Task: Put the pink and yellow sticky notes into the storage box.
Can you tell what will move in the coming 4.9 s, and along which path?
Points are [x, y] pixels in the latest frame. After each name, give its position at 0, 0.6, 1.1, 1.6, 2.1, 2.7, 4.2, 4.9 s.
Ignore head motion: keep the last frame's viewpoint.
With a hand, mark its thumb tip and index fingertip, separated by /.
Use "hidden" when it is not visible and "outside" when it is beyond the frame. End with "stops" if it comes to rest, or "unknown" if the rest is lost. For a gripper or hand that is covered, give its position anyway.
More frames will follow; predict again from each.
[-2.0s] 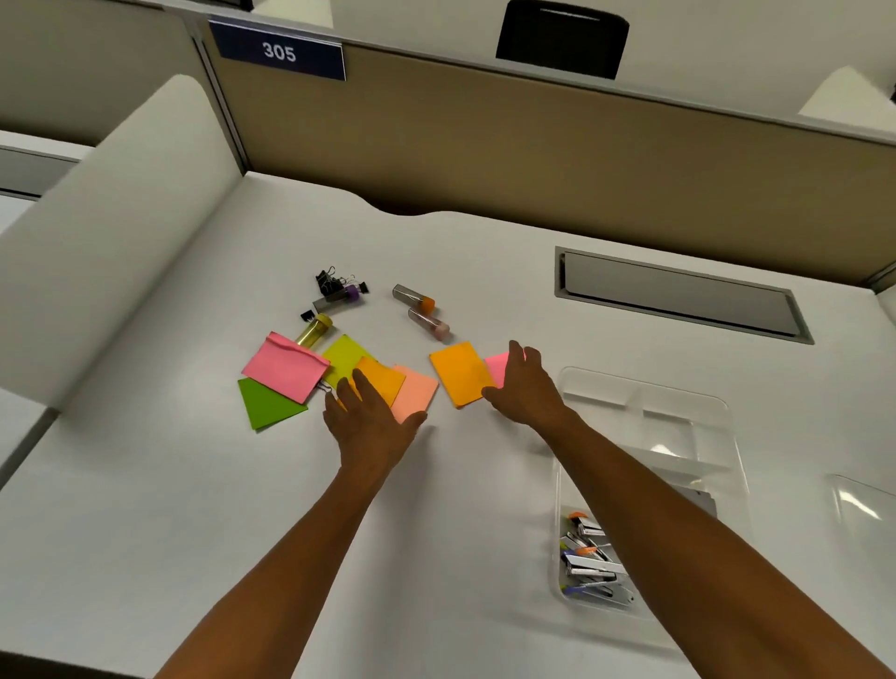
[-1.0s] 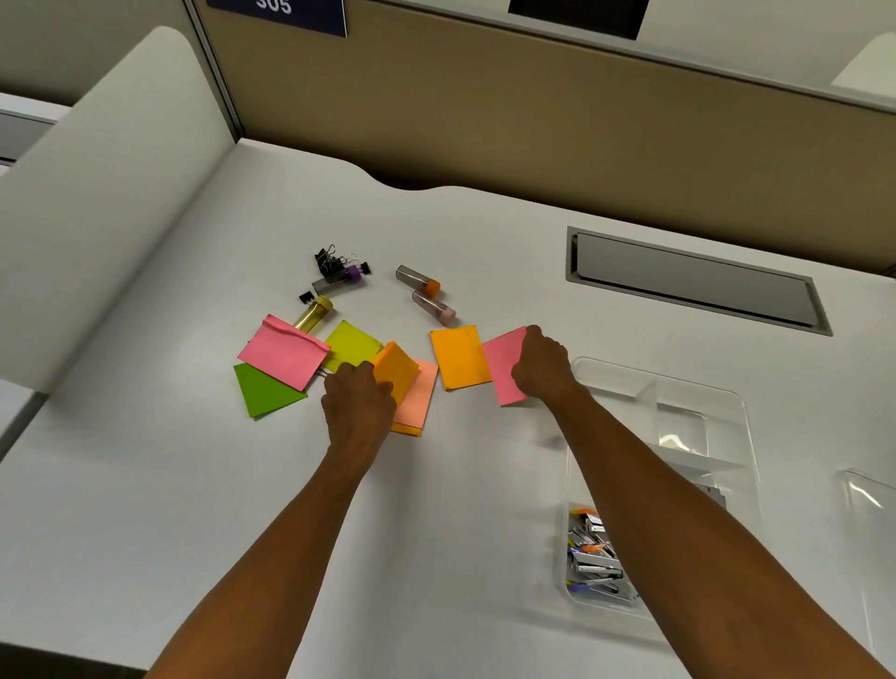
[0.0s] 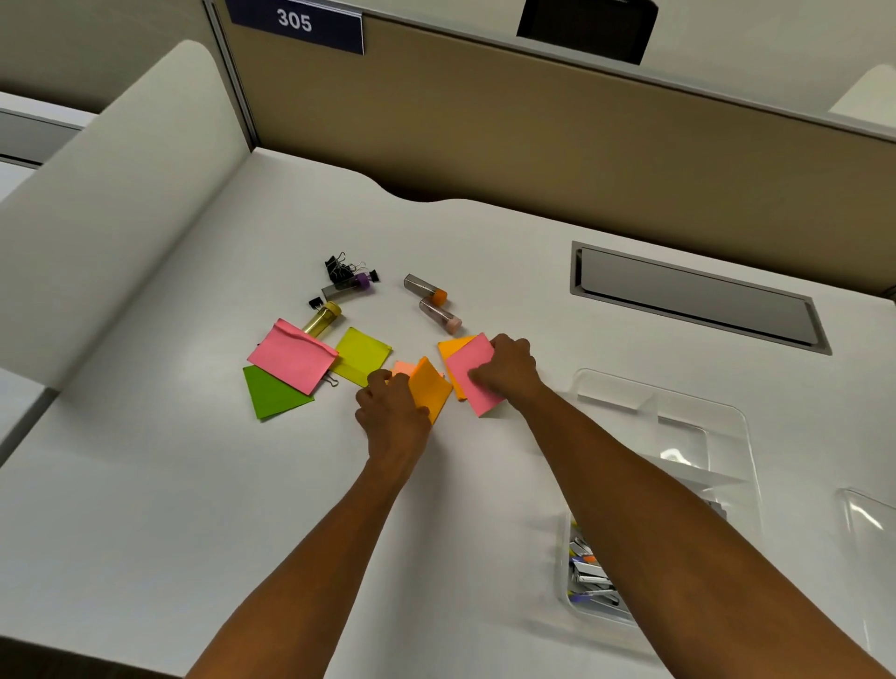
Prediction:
pink sticky note: [472, 372] [465, 374] [468, 371] [496, 377] [544, 399] [652, 449] [680, 567] [680, 567]
orange-yellow sticky note: [451, 351] [450, 349] [454, 346] [487, 356] [553, 385] [676, 451] hidden hidden
orange-yellow sticky note: [430, 388] [429, 391] [432, 392] [434, 393] [441, 394] [510, 378] [581, 427] [636, 485]
peach sticky note: [403, 370] [404, 365] hidden hidden hidden [594, 543] [764, 670] hidden
left hand: [419, 408]/[401, 386] [420, 407]/[402, 383] [412, 406]/[407, 377] [421, 409]/[415, 372] [419, 385]/[426, 374] [508, 371]/[479, 338] [567, 411]/[553, 383] [629, 449]/[642, 447]
right hand: [472, 374]/[492, 352] [462, 382]/[488, 352] [469, 379]/[490, 349] [494, 384]/[514, 358] [530, 395]/[556, 372] [626, 422]/[655, 390] [655, 473]/[617, 452] [776, 493]/[751, 462]

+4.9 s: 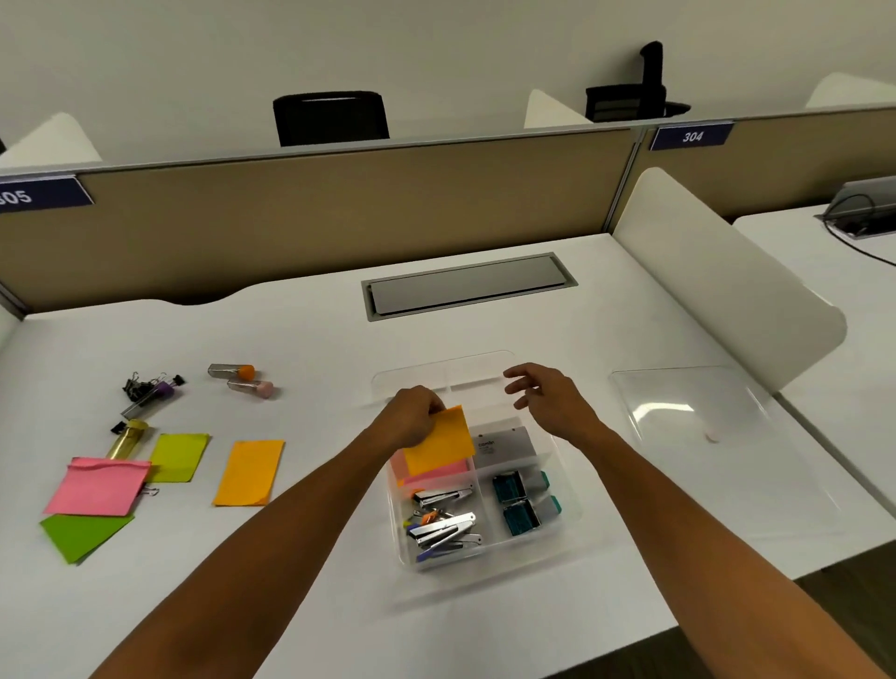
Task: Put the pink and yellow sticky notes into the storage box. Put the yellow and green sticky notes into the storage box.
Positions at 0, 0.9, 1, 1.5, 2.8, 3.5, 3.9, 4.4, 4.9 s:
orange-yellow sticky note: [438, 441] [428, 456] stops
orange-yellow sticky note pad: [251, 472] [251, 472] [251, 472] [251, 472] [243, 486] [248, 488] [253, 489] [280, 464] [406, 405]
yellow-green sticky note: [178, 458] [178, 458] [178, 458] [178, 458] [201, 453] [195, 466] [183, 458] [199, 458] [340, 445]
left hand: [425, 416]/[441, 410] [434, 436]/[438, 422] [437, 432]/[437, 415] [344, 452]/[333, 429] [185, 478]/[197, 430] [192, 483]/[183, 452] [177, 470]/[170, 450] [195, 451]/[180, 446] [334, 439]/[322, 432]
right hand: [532, 395]/[506, 381] [503, 412]/[488, 392] [487, 422]/[480, 392] [380, 443]/[383, 389] [264, 499]/[230, 457] [266, 509]/[252, 451] [264, 501]/[260, 452] [289, 444]/[286, 436] [422, 394]/[424, 385]

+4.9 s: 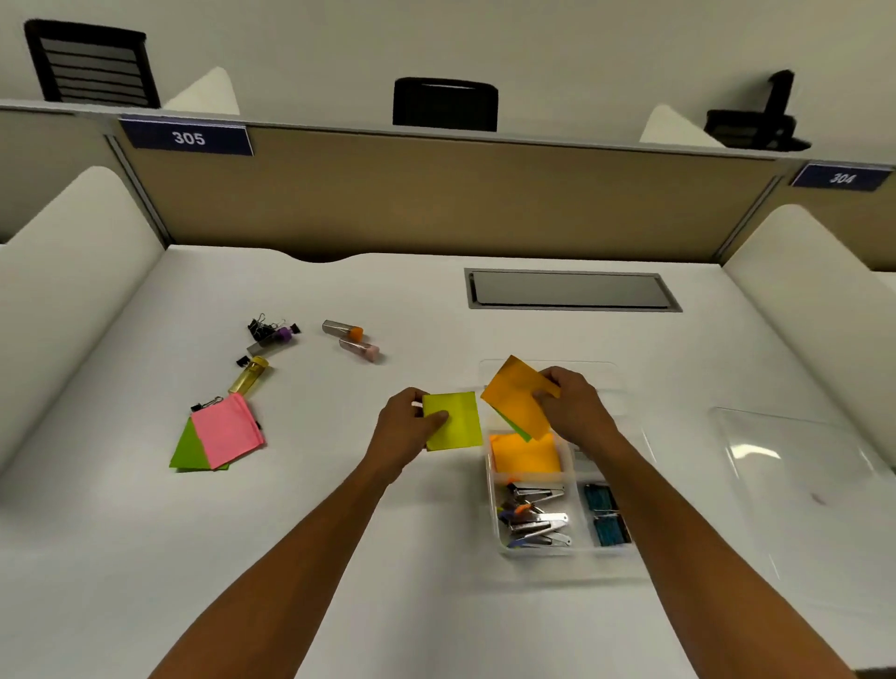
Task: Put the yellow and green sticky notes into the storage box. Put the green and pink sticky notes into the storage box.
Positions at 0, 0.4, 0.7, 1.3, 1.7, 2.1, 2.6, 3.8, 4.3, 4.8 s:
orange-yellow sticky note pad: [519, 396] [574, 401] [576, 402] [534, 431] [523, 455] [512, 448] stops
yellow-green sticky note: [452, 420] [522, 435] [525, 448] [518, 462] hidden hidden hidden hidden hidden hidden
pink sticky note pad with curled edge: [227, 428] [227, 428] [227, 428] [227, 428] [227, 428] [227, 428] [227, 428] [216, 431] [287, 377] [468, 403]
green sticky note: [188, 451] [188, 451] [188, 451] [188, 451] [188, 451] [188, 451] [188, 451] [202, 454] [218, 423] [340, 418]
left hand: [448, 414]/[435, 405] [502, 435]/[504, 411] [506, 448]/[507, 433] [485, 419]/[480, 406] [420, 411]/[421, 413] [319, 418]/[310, 414] [215, 453]/[177, 442] [203, 449]/[196, 444] [187, 427]/[197, 428] [316, 416]/[316, 413]
right hand: [537, 389]/[536, 381] [590, 394]/[589, 384] [592, 395]/[586, 388] [555, 421]/[536, 405] [546, 444]/[533, 439] [474, 420]/[473, 415] [302, 423]/[310, 398] [247, 428]/[256, 415] [328, 379]/[331, 361] [489, 378]/[479, 374]

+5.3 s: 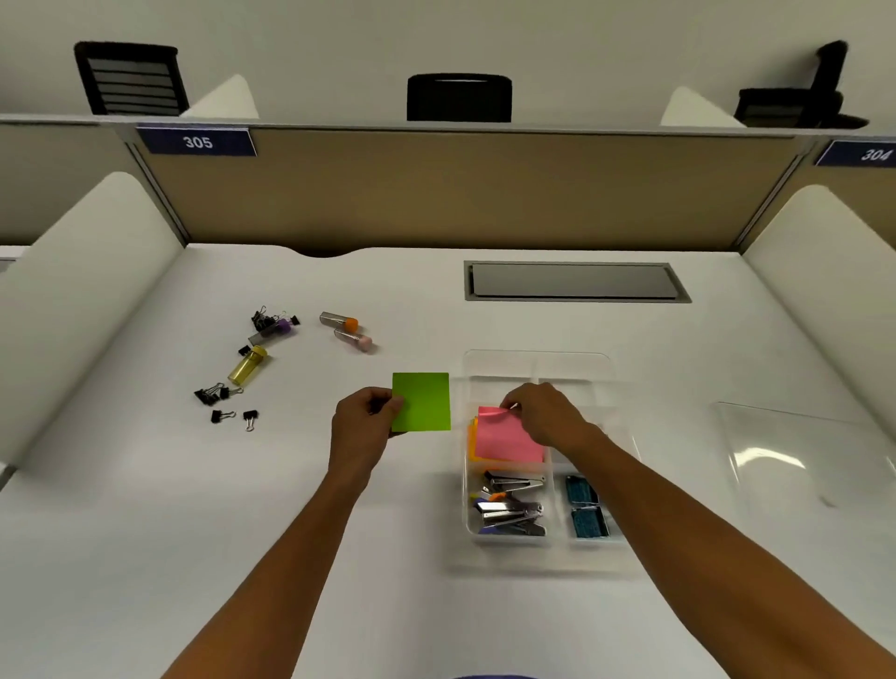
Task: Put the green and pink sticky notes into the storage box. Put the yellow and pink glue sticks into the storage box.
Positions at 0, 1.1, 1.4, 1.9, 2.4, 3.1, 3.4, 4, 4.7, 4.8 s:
pink sticky note pad with curled edge: [507, 437] [478, 439] stops
green sticky note: [421, 400] [511, 436] stops
yellow glue stick: [248, 365] [248, 365] [248, 365] [248, 365] [248, 365] [248, 365] [254, 351] [278, 349] [340, 327] [363, 330]
pink glue stick: [354, 339] [354, 339] [354, 339] [354, 339] [354, 339] [354, 339] [349, 337] [354, 357] [433, 342] [455, 346]
left hand: [397, 398]/[398, 398] [494, 438]/[487, 432] [498, 416]/[476, 398] [398, 409]/[364, 396] [258, 398]/[225, 386] [256, 364]/[231, 353] [266, 363]/[241, 354] [276, 371]/[254, 336] [351, 347]/[342, 305] [373, 349]/[362, 312]
right hand: [523, 413]/[503, 408] [546, 384]/[538, 370] [523, 379]/[513, 365] [417, 389]/[409, 360] [326, 383]/[320, 351] [331, 349]/[334, 322] [342, 340]/[353, 332] [347, 360]/[356, 351] [435, 355]/[437, 337] [455, 358]/[458, 339]

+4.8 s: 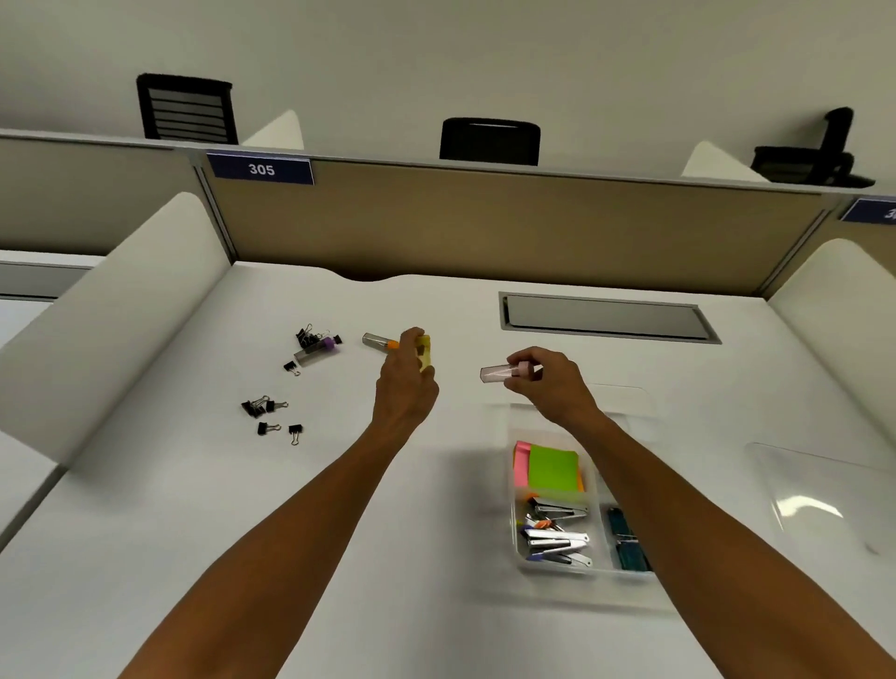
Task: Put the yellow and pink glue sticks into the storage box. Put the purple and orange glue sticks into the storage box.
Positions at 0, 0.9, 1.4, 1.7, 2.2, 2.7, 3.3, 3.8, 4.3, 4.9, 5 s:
yellow glue stick: [423, 351] [536, 401] [550, 431] [541, 428] hidden hidden hidden hidden hidden hidden hidden
pink glue stick: [505, 372] [587, 378] [570, 380] [549, 388] [524, 419] [533, 423] stops
purple glue stick: [315, 350] [315, 350] [315, 350] [315, 350] [315, 350] [315, 350] [315, 350] [315, 350] [329, 343] stops
left hand: [429, 371]/[420, 334] [535, 408]/[527, 395] [541, 423]/[526, 415] [517, 399]/[527, 393] [482, 385]/[486, 378] [469, 384]/[468, 373] [380, 375]/[378, 362] [326, 361]/[322, 341] [322, 363]/[325, 346] [327, 358]/[328, 349] [331, 357]/[330, 344]
right hand: [507, 384]/[510, 365] [576, 390]/[583, 376] [563, 390]/[564, 370] [547, 403]/[547, 390] [526, 423]/[526, 416] [534, 410]/[521, 400] [443, 376]/[438, 363] [395, 353]/[396, 333] [384, 361]/[386, 335] [382, 358]/[387, 347] [385, 356]/[388, 344]

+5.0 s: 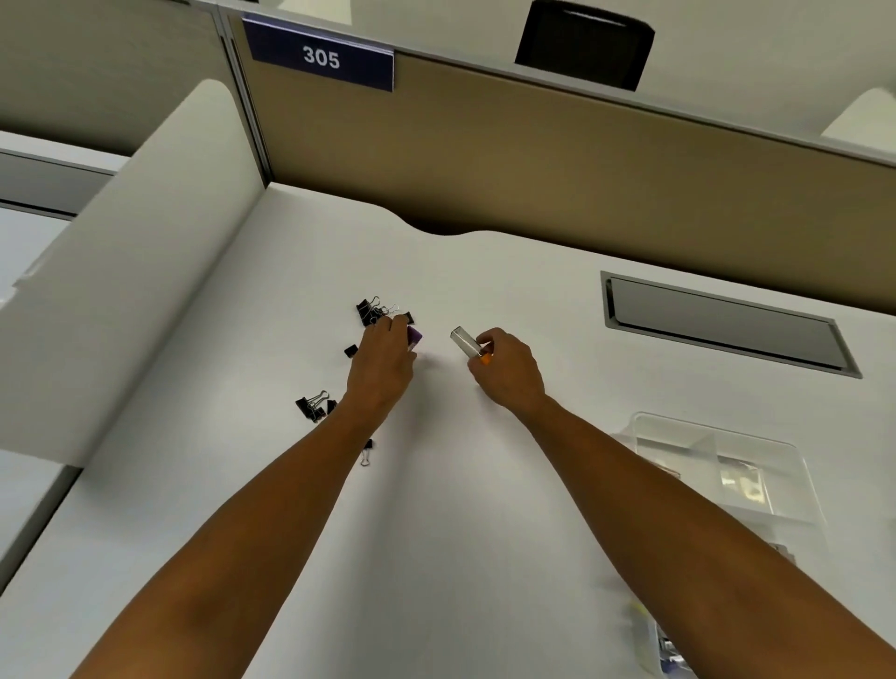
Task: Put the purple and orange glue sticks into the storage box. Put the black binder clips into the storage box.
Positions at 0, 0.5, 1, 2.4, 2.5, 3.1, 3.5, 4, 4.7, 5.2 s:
purple glue stick: [412, 336] [426, 353] [607, 432] [680, 456] [680, 458] [661, 452] stops
orange glue stick: [472, 344] [553, 361] [751, 440] [729, 463] [725, 461] [652, 468] [650, 470] [656, 471] [665, 471] [665, 471]
left hand: [408, 353]/[407, 335] [441, 371]/[431, 351] [586, 433]/[587, 415] [643, 452]/[650, 447] [643, 447]/[650, 442] [628, 434]/[623, 420] [607, 436]/[603, 421] [572, 453]/[570, 430] [395, 433]/[389, 412] [376, 425]/[330, 375]
right hand: [477, 360]/[479, 342] [562, 360]/[568, 368] [739, 445]/[744, 442] [731, 469]/[727, 451] [723, 470]/[720, 448] [661, 480]/[659, 452] [672, 467]/[658, 464] [638, 447]/[623, 424] [483, 431]/[472, 391] [402, 391]/[400, 343]

